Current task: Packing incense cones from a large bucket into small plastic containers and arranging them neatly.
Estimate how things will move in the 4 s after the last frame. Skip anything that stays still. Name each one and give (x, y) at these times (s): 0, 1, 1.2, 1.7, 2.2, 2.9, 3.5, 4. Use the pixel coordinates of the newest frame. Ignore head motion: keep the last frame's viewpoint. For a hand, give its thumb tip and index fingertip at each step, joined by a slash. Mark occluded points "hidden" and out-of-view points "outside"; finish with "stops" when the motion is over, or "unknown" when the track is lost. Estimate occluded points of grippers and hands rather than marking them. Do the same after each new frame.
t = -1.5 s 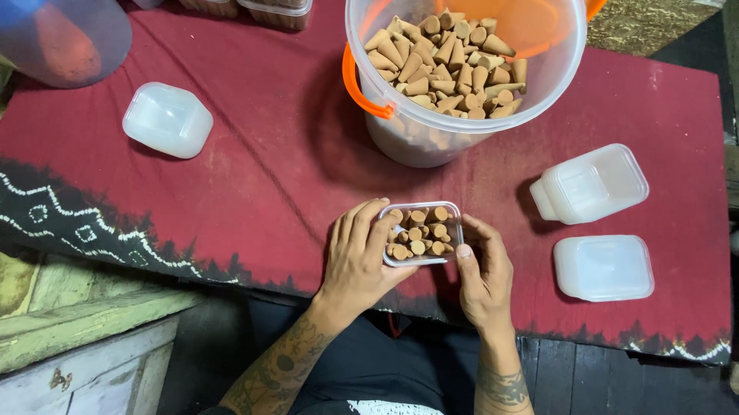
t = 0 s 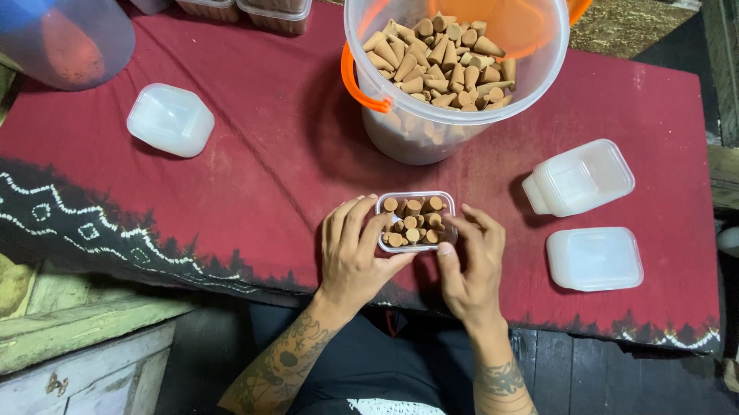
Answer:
large translucent bucket with orange handle: (447, 69) (447, 69) (447, 69) (447, 69) (447, 69) (447, 69) (447, 69) (444, 46)
left hand: (409, 241)/(387, 219) (404, 236)/(388, 216) (411, 241)/(385, 220) (412, 243)/(390, 226) (413, 247)/(400, 208) (421, 256)/(394, 205) (396, 86)/(354, 32) (376, 108)/(329, 28)
right hand: (441, 244)/(442, 216) (407, 234)/(397, 208) (425, 238)/(424, 204) (463, 239)/(462, 212) (466, 237)/(464, 212) (466, 233)/(463, 210) (460, 230)/(468, 205) (467, 227)/(472, 203)

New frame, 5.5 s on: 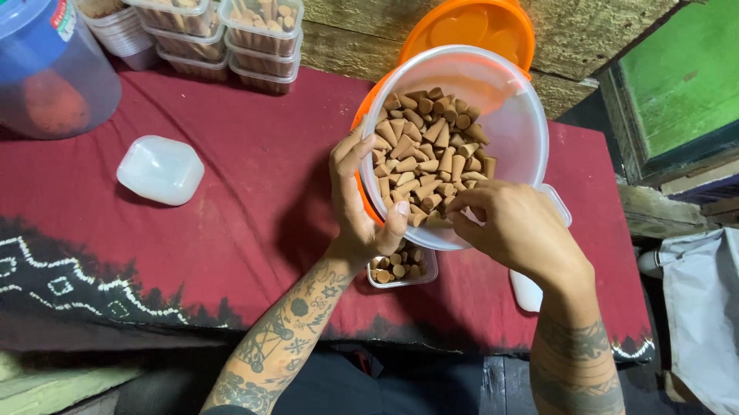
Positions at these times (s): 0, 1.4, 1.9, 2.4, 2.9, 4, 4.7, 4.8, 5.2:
large translucent bucket with orange handle: (450, 148) (427, 132) (423, 129) (424, 129) (424, 128) (440, 132) stops
clear rectangular plastic lid: (528, 293) (528, 293) (528, 293) (528, 293) (528, 293) (528, 293) (556, 290) stops
tan incense cone: (441, 222) (500, 221) (399, 264) (398, 267) hidden hidden hidden hidden hidden
left hand: (403, 212)/(376, 143) (384, 178)/(342, 121) (377, 174)/(336, 113) (379, 167)/(336, 112) (376, 170)/(335, 110) (388, 151)/(352, 109) (552, 327)/(538, 265) (549, 324)/(536, 265) (557, 326)/(548, 277)
right hand: (457, 221)/(461, 219) (508, 233)/(506, 211) (397, 272)/(407, 259) (386, 271)/(393, 259) (394, 286)/(390, 266) (508, 280)/(501, 274) (582, 303)/(585, 295) (585, 304)/(586, 295) (603, 320)/(602, 301)

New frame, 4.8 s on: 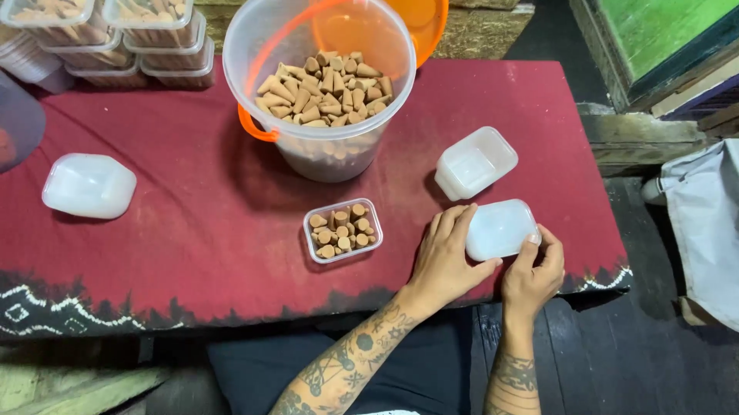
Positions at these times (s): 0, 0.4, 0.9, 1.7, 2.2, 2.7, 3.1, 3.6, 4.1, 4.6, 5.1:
small clear plastic container of incense cones: (343, 231) (343, 231) (343, 231) (347, 230) (350, 228) (352, 235) (356, 239) (355, 236) stops
clear rectangular plastic lid: (502, 228) (502, 225) (405, 241) (344, 228) (347, 225) (350, 233) (354, 237) (352, 234) stops
left hand: (495, 262)/(475, 204) (497, 262)/(481, 213) (379, 246)/(356, 214) (315, 225)/(310, 202) (346, 242)/(325, 193) (324, 225)/(329, 194) (345, 240)/(316, 199) (361, 282)/(337, 199) (356, 286)/(340, 199) (351, 285)/(335, 194) (347, 282)/(315, 186)
right hand: (537, 235)/(539, 227) (551, 248)/(550, 229) (436, 239)/(444, 205) (377, 213)/(374, 191) (373, 214)/(372, 188) (380, 213)/(372, 199) (389, 214)/(391, 231) (378, 228)/(369, 193) (373, 228)/(361, 195) (358, 279)/(363, 193) (360, 272)/(363, 198)

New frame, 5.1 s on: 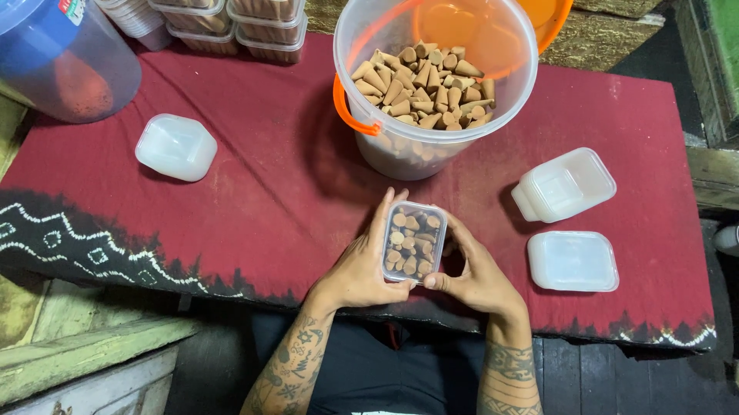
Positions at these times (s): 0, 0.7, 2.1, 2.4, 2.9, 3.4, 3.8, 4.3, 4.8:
small clear plastic container of incense cones: (413, 243) (419, 245) (404, 258) (409, 260) (417, 251) (395, 242) (403, 244) stops
clear rectangular plastic lid: (413, 242) (419, 244) (404, 257) (409, 259) (417, 250) (395, 241) (403, 243) stops
left hand: (407, 291)/(392, 187) (411, 290)/(406, 197) (400, 229)/(398, 218) (422, 218)/(421, 229) (419, 281)/(392, 234) (377, 244)/(372, 201) (396, 231)/(386, 207) (401, 233)/(392, 219) (404, 235)/(395, 223)
right hand: (420, 282)/(434, 206) (445, 241)/(440, 210) (427, 221)/(428, 229) (434, 222)/(435, 225) (455, 224)/(451, 225) (403, 251)/(418, 208) (430, 228)/(419, 216) (425, 224)/(416, 219) (424, 245)/(411, 215)

